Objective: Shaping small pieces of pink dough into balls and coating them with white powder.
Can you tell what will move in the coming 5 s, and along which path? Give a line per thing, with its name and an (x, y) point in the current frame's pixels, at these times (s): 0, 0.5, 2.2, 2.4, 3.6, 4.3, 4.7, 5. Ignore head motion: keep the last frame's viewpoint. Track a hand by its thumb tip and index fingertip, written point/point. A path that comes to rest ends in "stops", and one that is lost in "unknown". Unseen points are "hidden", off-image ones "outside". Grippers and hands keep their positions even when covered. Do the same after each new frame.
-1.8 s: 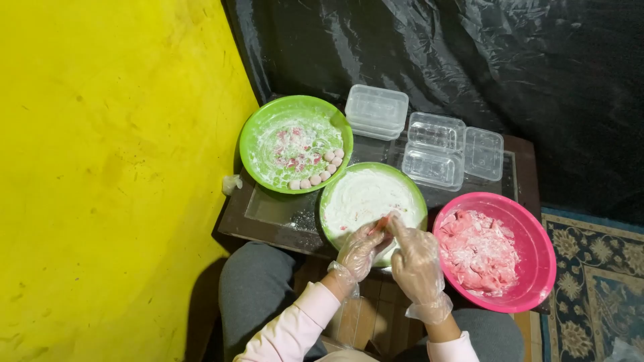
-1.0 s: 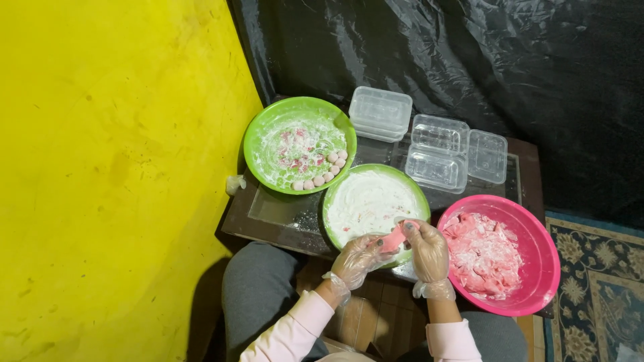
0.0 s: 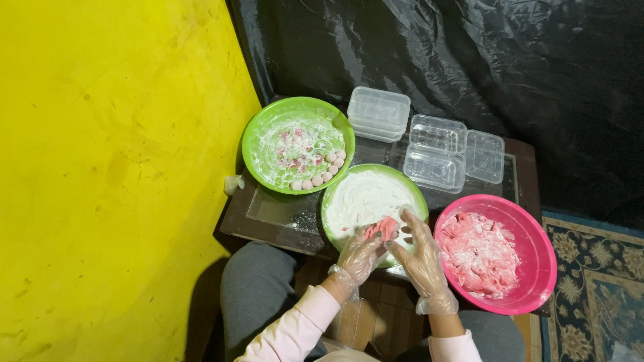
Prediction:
small pink dough piece: (383, 228) (392, 235) (389, 235) (396, 240) (389, 239) (382, 240) stops
left hand: (384, 235)/(389, 220) (392, 240)/(397, 233) (386, 244)/(383, 238) (389, 243)/(388, 240) (351, 219)/(385, 218) (376, 221)/(387, 213) (378, 222)/(401, 220) (379, 216)/(396, 215)
right hand: (388, 240)/(404, 210) (401, 225)/(397, 224) (396, 227)/(396, 223) (412, 216)/(408, 218) (394, 239)/(389, 225) (389, 249)/(376, 227) (380, 248)/(379, 235) (379, 245)/(385, 229)

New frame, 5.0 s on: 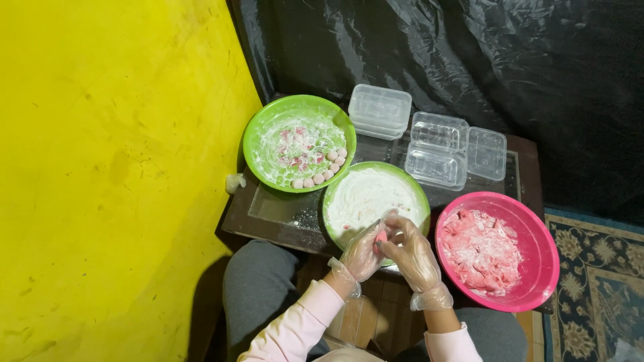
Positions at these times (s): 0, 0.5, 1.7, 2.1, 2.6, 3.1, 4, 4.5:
left hand: (381, 214)/(398, 213) (359, 202)/(383, 203) (356, 205)/(385, 218) (376, 206)/(389, 210) (360, 225)/(363, 200) (342, 237)/(355, 210) (329, 245)/(346, 208) (315, 217)/(356, 204)
right hand: (381, 243)/(386, 227) (373, 240)/(377, 225) (369, 241)/(367, 227) (374, 239)/(371, 231) (364, 220)/(368, 197) (352, 233)/(357, 201) (334, 242)/(353, 208) (350, 221)/(370, 190)

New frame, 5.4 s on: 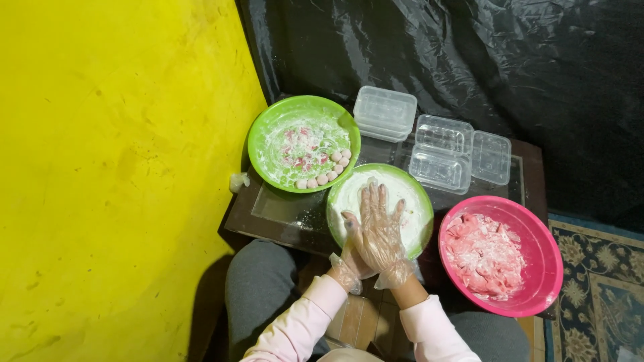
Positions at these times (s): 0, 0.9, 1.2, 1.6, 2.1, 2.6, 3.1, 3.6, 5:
left hand: (342, 219)/(365, 189) (336, 225)/(354, 190) (326, 213)/(386, 204) (321, 205)/(366, 206) (337, 223)/(356, 190) (310, 202)/(354, 195) (331, 228)/(346, 192) (320, 215)/(368, 202) (331, 235)/(356, 201)
right hand: (349, 221)/(369, 191) (345, 224)/(362, 194) (369, 215)/(384, 190) (355, 239)/(372, 210) (350, 219)/(369, 192) (352, 228)/(370, 201) (333, 230)/(350, 197) (365, 227)/(379, 202) (342, 238)/(358, 211)

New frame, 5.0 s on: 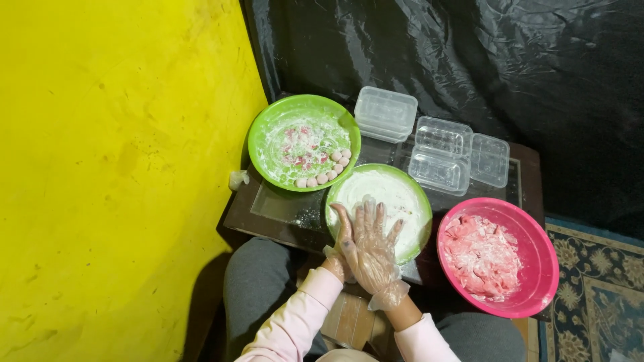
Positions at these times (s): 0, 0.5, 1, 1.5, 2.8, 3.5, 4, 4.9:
small pink dough piece: hidden hidden hidden hidden (362, 217) (366, 225) (368, 231) hidden
left hand: (333, 232)/(358, 199) (335, 216)/(376, 194) (327, 217)/(364, 194) (341, 202)/(376, 192) (369, 220)/(370, 214) (371, 231)/(373, 225) (370, 232)/(371, 227) (364, 233)/(364, 228)
right hand: (344, 235)/(360, 209) (355, 211)/(374, 184) (337, 241)/(350, 207) (353, 209)/(374, 184) (369, 237)/(373, 242) (388, 217)/(403, 218) (371, 233)/(373, 230) (374, 233)/(375, 220)

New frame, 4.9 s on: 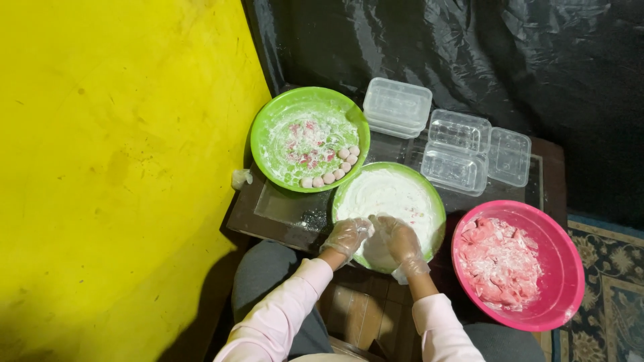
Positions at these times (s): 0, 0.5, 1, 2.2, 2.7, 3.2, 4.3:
small pink dough piece: hidden hidden hidden hidden hidden (324, 152) (345, 161)
left hand: (367, 233)/(367, 227) (372, 230)/(375, 224) (377, 223)/(377, 225) (371, 219)/(373, 220) (367, 228)/(375, 218) (366, 218)/(366, 218) (379, 211)/(377, 197)
right hand: (378, 235)/(379, 220) (375, 225)/(378, 212) (373, 210)/(361, 219) (354, 166)/(353, 168) (326, 139)/(325, 140) (340, 152)/(338, 150) (402, 241)/(404, 237)

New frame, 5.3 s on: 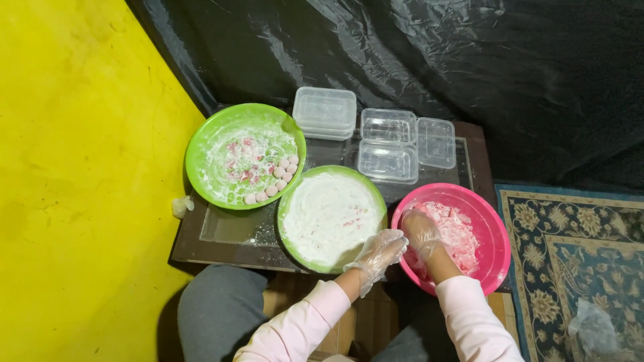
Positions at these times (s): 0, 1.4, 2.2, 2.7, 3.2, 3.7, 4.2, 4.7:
small pink dough piece: hidden hidden hidden hidden hidden hidden (391, 236) (323, 240)
left hand: (406, 239)/(402, 234) (405, 222)/(410, 231) (422, 214)/(415, 222) (427, 224)/(422, 234) (402, 218)/(413, 227) (408, 219)/(425, 231) (393, 225)/(403, 223) (327, 239)/(333, 239)
right hand: (407, 223)/(408, 220) (401, 222)/(404, 221) (408, 239)/(412, 234) (408, 238)/(411, 232) (410, 243)/(415, 239) (436, 232)/(432, 231) (396, 241)/(398, 230) (334, 272)/(333, 230)

